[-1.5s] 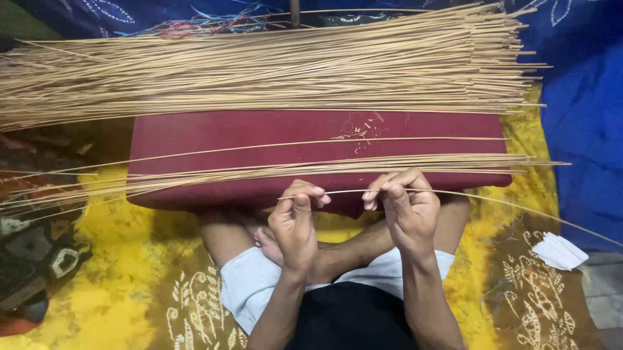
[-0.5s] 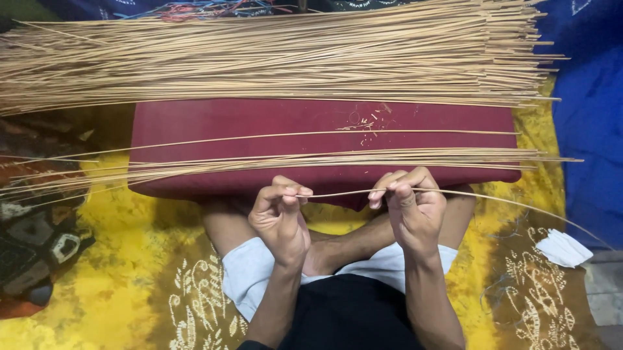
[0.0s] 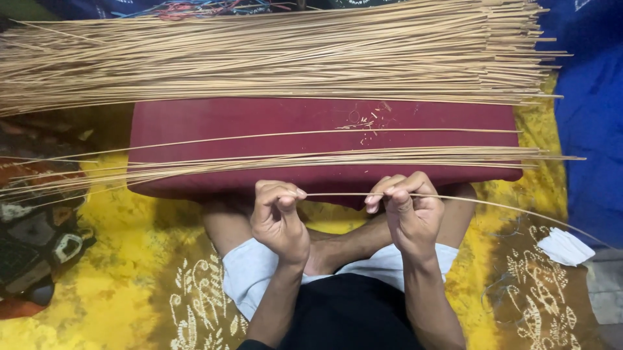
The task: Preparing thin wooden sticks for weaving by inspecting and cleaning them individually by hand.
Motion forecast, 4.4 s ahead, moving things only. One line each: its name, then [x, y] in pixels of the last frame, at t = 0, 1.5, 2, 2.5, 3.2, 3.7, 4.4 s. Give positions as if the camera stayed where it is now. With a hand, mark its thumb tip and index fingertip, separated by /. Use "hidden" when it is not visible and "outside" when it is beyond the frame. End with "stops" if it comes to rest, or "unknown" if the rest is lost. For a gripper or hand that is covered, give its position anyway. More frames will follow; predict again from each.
long thin wooden stick: [463, 198] [437, 209] [420, 196] [394, 182] [376, 184] [361, 186] [356, 185]
left hand: [289, 192]/[299, 196] [324, 194]/[342, 197] [327, 188]/[341, 189] [300, 178]/[315, 182] [308, 179]/[324, 184] [298, 181]/[317, 187] [301, 178]/[312, 184]
right hand: [401, 190]/[389, 195] [364, 191]/[348, 164] [375, 187]/[362, 159] [392, 179]/[381, 161] [380, 181]/[372, 168] [380, 181]/[369, 170] [383, 181]/[370, 173]

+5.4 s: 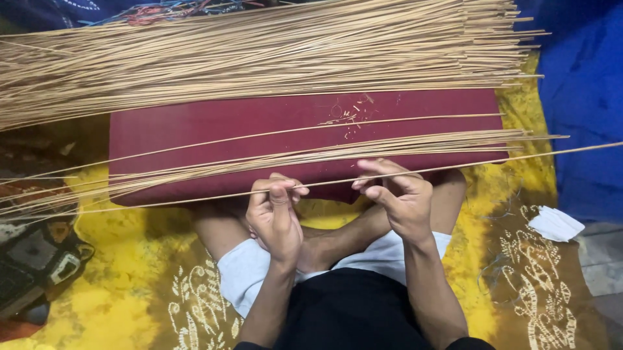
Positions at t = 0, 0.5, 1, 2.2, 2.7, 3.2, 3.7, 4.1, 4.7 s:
long thin wooden stick: [336, 182] [331, 180] [330, 181] [326, 179] [316, 170] [310, 157] [309, 155] [317, 162] [324, 171]
left hand: [277, 184]/[295, 188] [286, 191]/[302, 189] [293, 194]/[307, 188] [282, 190]/[298, 186] [276, 180]/[292, 177] [260, 168]/[276, 164] [265, 169]/[278, 160] [278, 172]/[292, 170] [306, 179]/[315, 174]
right hand: [363, 191]/[359, 164] [370, 170]/[361, 179] [373, 172]/[370, 177] [357, 186]/[354, 190] [330, 208]/[331, 214] [355, 119]/[357, 119] [363, 118]/[361, 88] [349, 165]/[342, 152] [346, 162]/[343, 170]

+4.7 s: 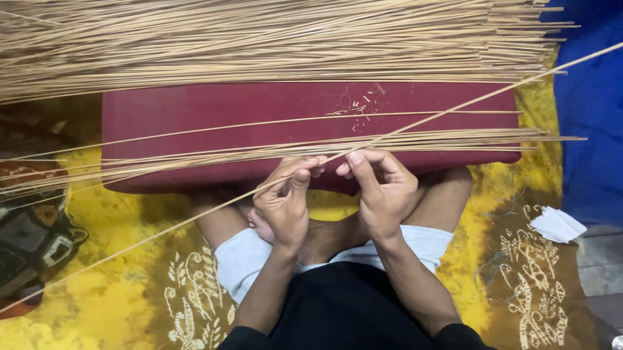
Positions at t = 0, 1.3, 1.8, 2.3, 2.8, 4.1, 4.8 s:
long thin wooden stick: [327, 160] [326, 158] [326, 159] [326, 158] [326, 157] [323, 159] [303, 140]
left hand: [309, 167]/[318, 163] [293, 169]/[305, 166] [300, 169]/[311, 165] [297, 169]/[310, 164] [289, 166]/[303, 163] [293, 165]/[308, 163] [260, 149]/[276, 144]
right hand: [350, 152]/[346, 160] [369, 145]/[366, 149] [372, 143]/[369, 146] [360, 153]/[358, 154] [353, 161]/[353, 161] [344, 160]/[347, 165] [361, 94]/[363, 73]

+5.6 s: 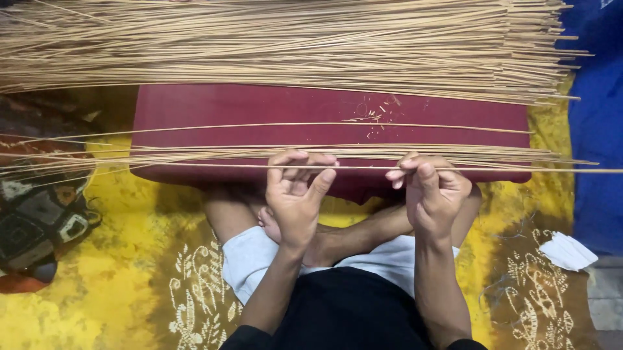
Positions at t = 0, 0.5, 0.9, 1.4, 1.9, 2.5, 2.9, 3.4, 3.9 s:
long thin wooden stick: [339, 167] [338, 172] [339, 177] [341, 177] [340, 152] [350, 123] [349, 139] [343, 176] [344, 184]
left hand: [335, 170]/[305, 153] [354, 180]/[317, 159] [350, 179]/[318, 163] [343, 171]/[324, 161] [348, 152]/[350, 151] [358, 109]/[361, 104] [366, 150]/[364, 133] [363, 176]/[342, 176] [364, 189]/[352, 179]
right hand: [426, 165]/[408, 168] [417, 173]/[398, 176] [412, 174]/[395, 179] [407, 170]/[395, 177] [431, 162]/[419, 163] [454, 144]/[442, 146] [439, 149]/[425, 152] [401, 181]/[390, 183] [411, 186]/[396, 189]

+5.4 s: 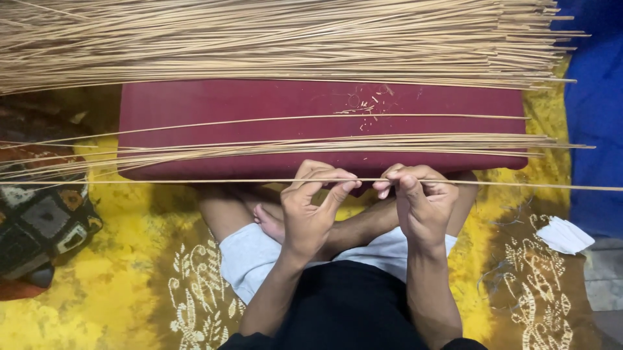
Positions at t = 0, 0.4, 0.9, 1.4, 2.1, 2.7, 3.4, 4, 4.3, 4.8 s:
left hand: [356, 180]/[356, 180] [355, 181]/[354, 180] [350, 179]/[355, 182] [351, 181]/[354, 180] [346, 172]/[348, 179] [334, 175]/[338, 175] [339, 177]/[338, 182] [331, 177]/[332, 180] [329, 178]/[330, 180] [333, 181]/[333, 184]
right hand: [405, 177]/[391, 178] [403, 176]/[388, 179] [399, 172]/[386, 177] [408, 172]/[395, 175] [401, 178]/[389, 178] [406, 178]/[393, 178] [396, 183]/[385, 184] [390, 187]/[379, 187] [389, 186]/[380, 185] [395, 182]/[383, 183]

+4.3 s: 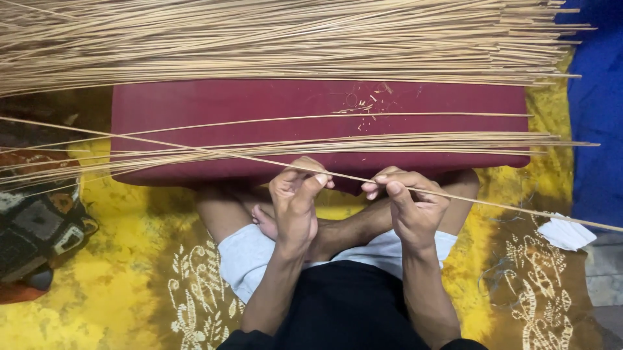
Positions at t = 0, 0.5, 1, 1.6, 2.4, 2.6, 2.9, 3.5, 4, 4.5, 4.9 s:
long thin wooden stick: [331, 173] [330, 176] [330, 175] [339, 89] [327, 137] [327, 147] [328, 149] [329, 154] [331, 155] [329, 153] [333, 150]
left hand: [326, 176]/[327, 178] [329, 179]/[329, 183] [318, 178]/[319, 180] [349, 108]/[347, 109] [340, 149]/[334, 142] [350, 154]/[342, 148] [349, 153]/[345, 158] [340, 157]/[339, 163] [341, 161]/[342, 162] [336, 153]/[336, 163] [341, 147]/[344, 152]
right hand: [387, 183]/[377, 182] [393, 179]/[381, 180] [406, 175]/[393, 177] [479, 128]/[466, 125] [432, 143]/[419, 143] [423, 150]/[411, 149] [413, 154]/[400, 154] [407, 157]/[395, 158] [414, 155]/[403, 156] [406, 155]/[394, 156] [414, 147]/[402, 149]

